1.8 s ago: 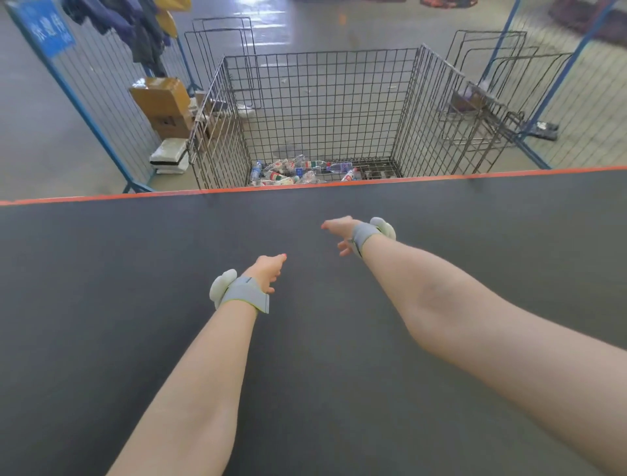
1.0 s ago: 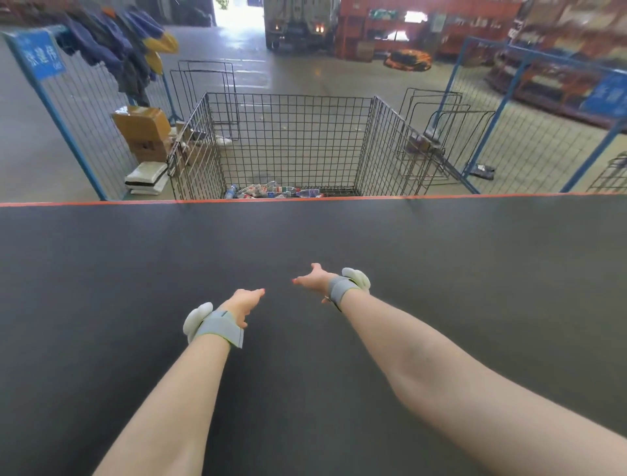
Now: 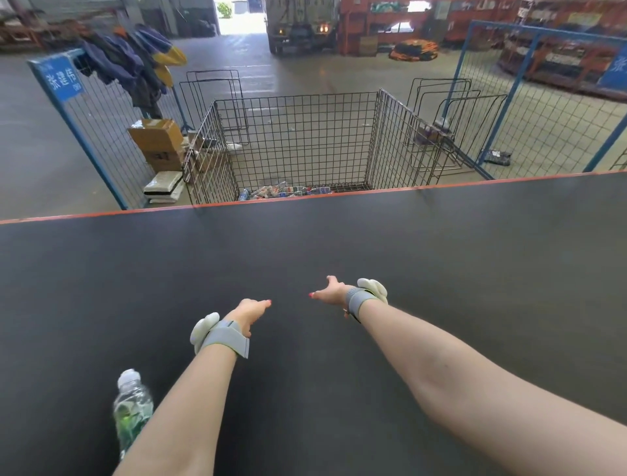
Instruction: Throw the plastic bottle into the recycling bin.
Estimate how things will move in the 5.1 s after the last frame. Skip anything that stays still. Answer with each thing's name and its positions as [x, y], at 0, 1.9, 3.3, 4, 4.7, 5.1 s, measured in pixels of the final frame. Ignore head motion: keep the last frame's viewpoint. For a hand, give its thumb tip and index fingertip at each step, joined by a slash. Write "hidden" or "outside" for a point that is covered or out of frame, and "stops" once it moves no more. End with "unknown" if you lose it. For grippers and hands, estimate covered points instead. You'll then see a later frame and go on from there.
green-label bottle with white cap: [132, 414] [268, 161] hidden hidden hidden hidden
clear bottle with blue label and cap: hidden hidden [343, 439] [349, 389] [324, 322] [281, 173]
small red bottle with white cap: hidden hidden [93, 401] [93, 401] [303, 299] [266, 153]
left hand: [270, 301]/[258, 306] [250, 217]/[249, 231] [292, 331]/[278, 337] [289, 367]/[269, 342] [308, 303]/[300, 294] [285, 171]/[264, 172]
right hand: [310, 293]/[331, 277] [274, 171]/[288, 182] [310, 376]/[332, 350] [328, 345]/[343, 345] [323, 288]/[336, 292] [299, 152]/[308, 168]

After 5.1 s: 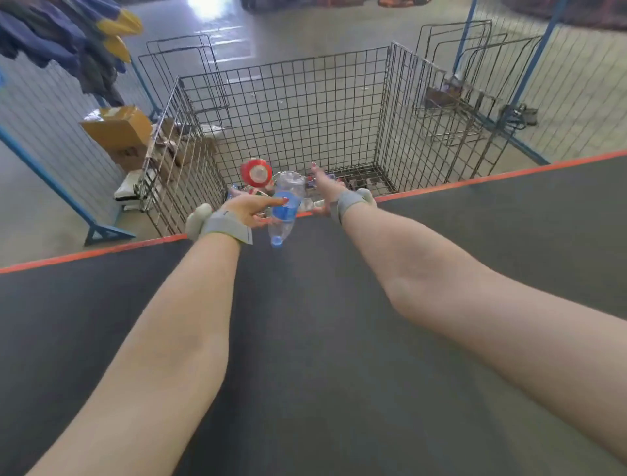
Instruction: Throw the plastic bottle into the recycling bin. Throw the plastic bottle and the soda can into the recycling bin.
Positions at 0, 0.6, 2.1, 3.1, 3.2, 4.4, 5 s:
small red bottle with white cap: [257, 174] [224, 217] hidden hidden hidden hidden hidden
yellow plastic bottle: hidden hidden outside [365, 424] [344, 356] [279, 202] [279, 202]
left hand: [291, 201]/[257, 198] [286, 268]/[257, 266] outside [301, 416]/[290, 402] [282, 368]/[271, 364] [273, 372]/[262, 366] outside
right hand: [310, 164]/[323, 184] [297, 227]/[307, 231] outside [349, 424]/[381, 399] [336, 344]/[357, 345] [314, 326]/[331, 316] outside/[382, 468]

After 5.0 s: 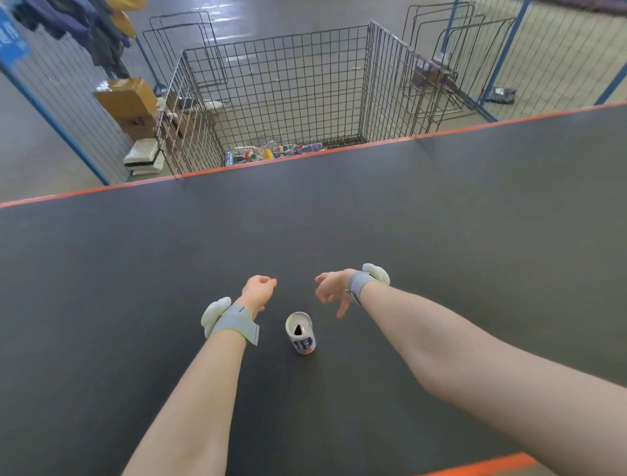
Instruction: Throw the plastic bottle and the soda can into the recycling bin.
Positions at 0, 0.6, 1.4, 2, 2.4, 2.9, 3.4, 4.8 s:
slim white drink can: [301, 334] [342, 296] [258, 121] hidden hidden hidden hidden hidden
clear bottle with lime green cap: hidden hidden hidden [153, 351] [153, 351] [348, 370] [317, 298] hidden
left hand: [273, 279]/[273, 282] [306, 261]/[307, 275] [246, 218]/[249, 226] [255, 238]/[254, 246] [256, 279]/[253, 288] [284, 309]/[278, 315] [297, 284]/[293, 292] [248, 185]/[251, 200]
right hand: [322, 303]/[315, 284] [332, 304]/[338, 296] [252, 136]/[266, 148] [280, 215]/[291, 220] [303, 272]/[316, 276] [320, 339]/[333, 332] [314, 264]/[325, 275] [266, 141]/[272, 150]

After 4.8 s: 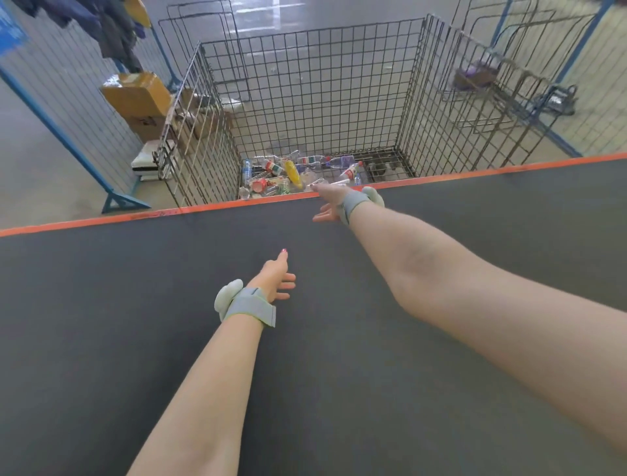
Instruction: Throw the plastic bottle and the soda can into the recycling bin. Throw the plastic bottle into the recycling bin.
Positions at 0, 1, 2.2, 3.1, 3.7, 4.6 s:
clear bottle with purple cap: hidden hidden outside outside [278, 183] hidden
left hand: [284, 251]/[285, 266] [360, 431]/[343, 422] outside [355, 474]/[331, 464] [306, 158]/[282, 184] [316, 290]/[291, 303]
right hand: [313, 186]/[318, 195] [437, 377]/[440, 363] outside/[396, 454] [405, 424]/[424, 380] [333, 196]/[354, 179] [366, 294]/[394, 261]

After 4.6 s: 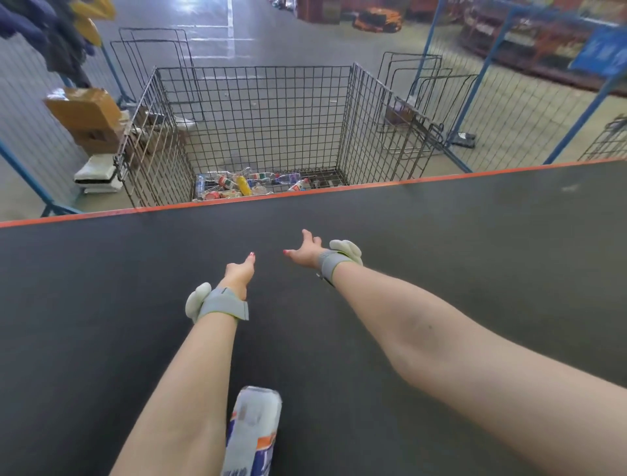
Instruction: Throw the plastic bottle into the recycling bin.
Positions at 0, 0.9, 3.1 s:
white-label bottle with orange cap: [251, 438] [386, 413] hidden
left hand: [252, 252]/[235, 269] [314, 346]/[294, 356] [282, 388]/[254, 380]
right hand: [286, 250]/[308, 231] [384, 382]/[409, 381] [386, 407]/[396, 393]

